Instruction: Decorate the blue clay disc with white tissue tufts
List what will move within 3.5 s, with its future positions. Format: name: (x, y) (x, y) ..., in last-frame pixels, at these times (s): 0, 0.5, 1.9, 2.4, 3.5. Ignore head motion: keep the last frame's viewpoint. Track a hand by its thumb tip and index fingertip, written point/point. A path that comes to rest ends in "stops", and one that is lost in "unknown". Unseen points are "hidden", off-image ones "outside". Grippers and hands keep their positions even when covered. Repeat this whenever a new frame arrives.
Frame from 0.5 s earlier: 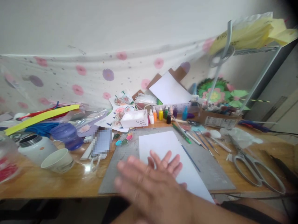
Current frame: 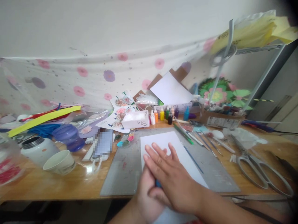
blue clay piece: (158, 184) hidden (209, 133) (201, 149) (203, 154)
white paper sheet: (170, 156) (170, 156) (177, 184) (175, 186) (175, 180)
left hand: (147, 153)/(160, 143) (148, 151)/(161, 142) outside/(166, 177) (130, 171)/(137, 163) (162, 221)/(166, 175)
right hand: (142, 206)/(136, 165) (141, 221)/(131, 174) (208, 136)/(206, 127) (198, 143)/(196, 142) (192, 155)/(195, 158)

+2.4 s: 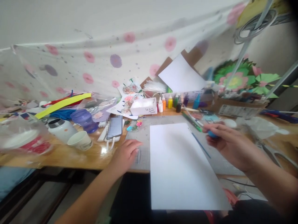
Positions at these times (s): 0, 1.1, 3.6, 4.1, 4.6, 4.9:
blue clay piece: (212, 134) (211, 140) (168, 141) stops
white paper sheet: (182, 165) (181, 160) (173, 155) stops
left hand: (139, 150)/(146, 144) (167, 190)/(172, 156) unknown
right hand: (209, 128)/(207, 127) (200, 141)/(203, 143) (180, 163)/(168, 141) (179, 163)/(168, 142) (180, 164)/(169, 141) (180, 165)/(169, 143)

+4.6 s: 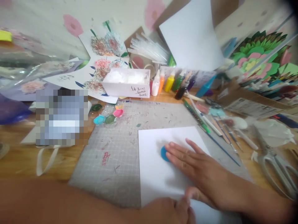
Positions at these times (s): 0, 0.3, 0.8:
right hand: (184, 196)/(169, 155) (183, 195)/(169, 157) (186, 189)/(169, 151)

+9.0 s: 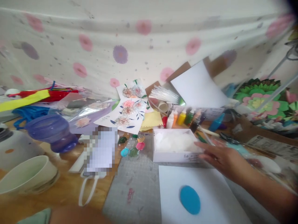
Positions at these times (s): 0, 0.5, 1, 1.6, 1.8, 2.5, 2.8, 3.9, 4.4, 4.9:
wooden stick tool: hidden hidden hidden hidden hidden hidden hidden (231, 172) (203, 170) (198, 177)
white tissue tuft: hidden hidden (196, 139) (202, 190) (180, 168) (188, 176) (182, 163) (187, 184) (189, 189) (192, 191)
right hand: (203, 153)/(197, 146) (189, 148)/(182, 144) (203, 143)/(204, 147) (227, 193)/(223, 193) (250, 163)/(245, 166) (213, 179)/(206, 179) (261, 177)/(262, 178) (237, 189)/(227, 171) (203, 161)/(211, 176) (198, 168)/(202, 179)

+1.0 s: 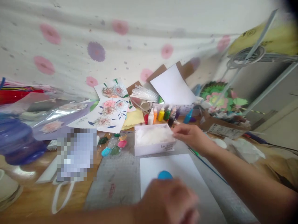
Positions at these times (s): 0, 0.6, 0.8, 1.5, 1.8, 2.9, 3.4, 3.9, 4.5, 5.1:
wooden stick tool: hidden hidden hidden hidden hidden (191, 152) (173, 155) (170, 162) (180, 150) (171, 126)
white tissue tuft: (170, 132) (178, 172) (161, 159) (167, 164) (162, 154) (166, 171) (168, 173) (169, 174) (168, 172) (168, 172)
left hand: (196, 216)/(193, 207) (165, 164)/(166, 169) (160, 158)/(161, 164) (165, 161)/(167, 165) (157, 156)/(161, 159) (162, 165)/(162, 171) (163, 168)/(165, 174) (160, 167)/(162, 170) (163, 169)/(164, 171) (159, 166)/(161, 168)
right hand: (174, 134)/(175, 137) (190, 169)/(187, 170) (206, 144)/(204, 148) (181, 161)/(177, 162) (214, 154)/(215, 154) (194, 163)/(188, 152) (173, 148)/(178, 158) (170, 155)/(173, 162) (179, 142)/(180, 149) (172, 131)/(168, 130)

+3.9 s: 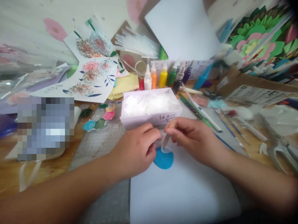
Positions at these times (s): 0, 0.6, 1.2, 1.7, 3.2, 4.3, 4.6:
wooden stick tool: (167, 138) (184, 122) (173, 87) hidden (168, 150) (163, 136) (164, 134)
white tissue tuft: hidden hidden hidden hidden (156, 137) (158, 144) (159, 144)
left hand: (153, 142)/(157, 146) (158, 145)/(159, 147) (152, 142)/(155, 145) (143, 130)/(144, 123) (146, 139)/(149, 145) (149, 148)/(150, 151) (151, 148)/(149, 151)
right hand: (167, 129)/(171, 138) (184, 111)/(183, 121) (174, 94)/(167, 94) (158, 104)/(159, 107) (167, 143)/(173, 153) (159, 131)/(162, 141) (158, 131)/(162, 141)

